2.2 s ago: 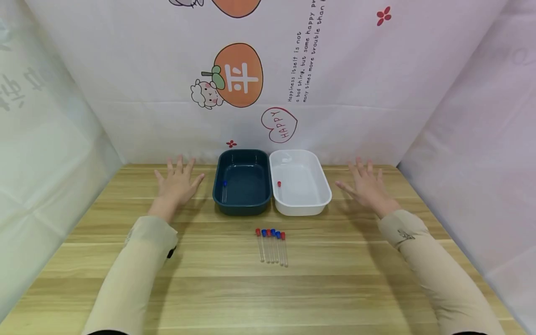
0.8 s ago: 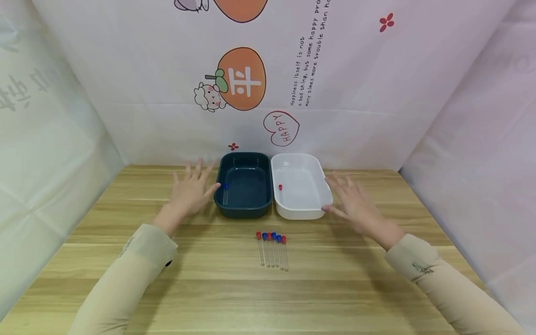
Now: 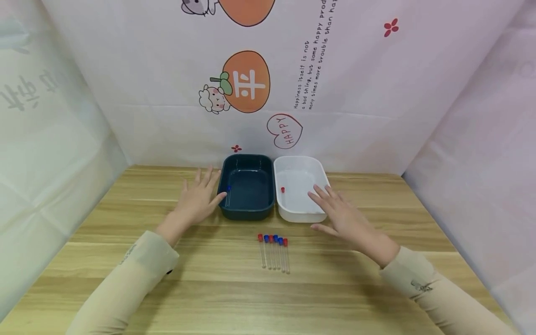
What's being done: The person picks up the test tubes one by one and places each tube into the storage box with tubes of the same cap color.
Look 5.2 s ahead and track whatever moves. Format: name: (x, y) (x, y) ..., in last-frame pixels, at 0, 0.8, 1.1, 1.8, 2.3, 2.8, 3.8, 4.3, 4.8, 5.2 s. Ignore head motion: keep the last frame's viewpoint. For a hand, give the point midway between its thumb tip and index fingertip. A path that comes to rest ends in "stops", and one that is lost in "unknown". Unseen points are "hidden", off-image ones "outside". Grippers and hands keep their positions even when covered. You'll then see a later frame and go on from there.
red-capped test tube: (287, 256) (287, 256) (287, 256) (287, 256) (287, 256) (287, 256) (288, 256) (291, 253) (296, 242) (297, 231)
left hand: (228, 182) (232, 189) (234, 192) unknown
right hand: (315, 210) (297, 228) (294, 233) (292, 242) (291, 249) (291, 253) (291, 254) (295, 249) (300, 240) (302, 230)

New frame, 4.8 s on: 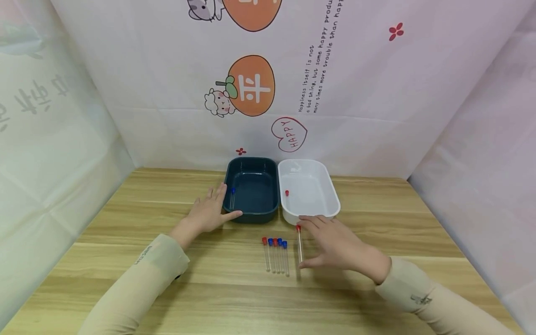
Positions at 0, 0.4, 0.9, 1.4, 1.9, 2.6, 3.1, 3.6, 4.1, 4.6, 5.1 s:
red-capped test tube: (300, 245) (301, 234) (305, 217) (307, 204) (304, 200) (300, 197) (299, 199) (297, 201) stops
right hand: (304, 243) (306, 233) (310, 217) (311, 204) (309, 201) (306, 197) (306, 198) (302, 200) stops

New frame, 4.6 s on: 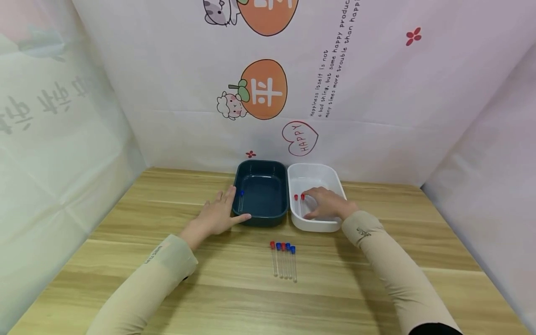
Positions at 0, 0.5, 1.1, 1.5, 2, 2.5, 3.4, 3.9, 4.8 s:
right hand: (309, 206) (308, 206) (306, 206) (306, 206) (307, 206) (307, 200) (315, 196) (321, 200) (314, 226)

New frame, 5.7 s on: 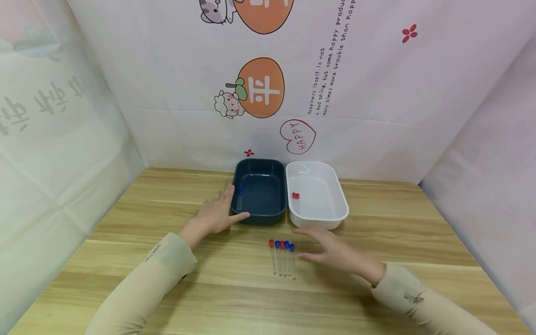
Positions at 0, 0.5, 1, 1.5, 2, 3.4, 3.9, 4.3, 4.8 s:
blue-capped test tube: (293, 262) (293, 262) (293, 262) (293, 262) (293, 262) (289, 254) (283, 235) (279, 226) (270, 218)
right hand: (300, 243) (298, 254) (299, 258) (297, 258) (297, 258) (294, 252) (287, 233) (283, 224) (274, 217)

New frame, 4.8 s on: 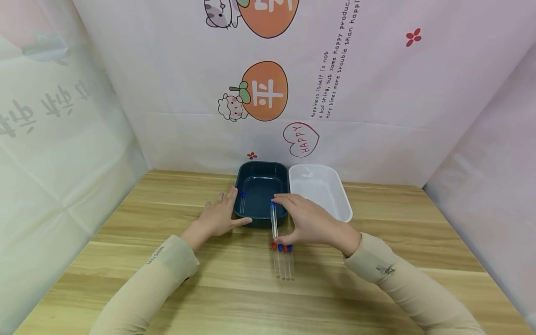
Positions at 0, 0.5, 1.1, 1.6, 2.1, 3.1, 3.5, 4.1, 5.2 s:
blue-capped test tube: (274, 221) (264, 207) (255, 199) (255, 199) (251, 198) (246, 203) stops
right hand: (278, 220) (269, 206) (261, 198) (260, 198) (257, 196) (253, 201) (252, 202) (252, 201) (255, 184)

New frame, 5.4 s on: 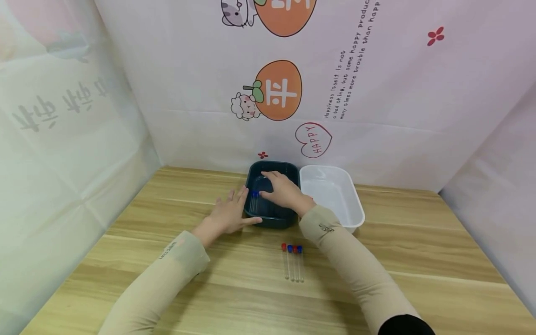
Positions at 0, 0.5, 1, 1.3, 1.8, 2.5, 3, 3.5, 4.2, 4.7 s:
blue-capped test tube: (301, 263) (301, 263) (301, 263) (301, 263) (301, 263) (301, 263) (301, 263) (302, 264) (305, 258) (306, 249)
right hand: (266, 183) (268, 187) (279, 201) (295, 211) (311, 234) (308, 258) (306, 262) (307, 262) (311, 256) (311, 248)

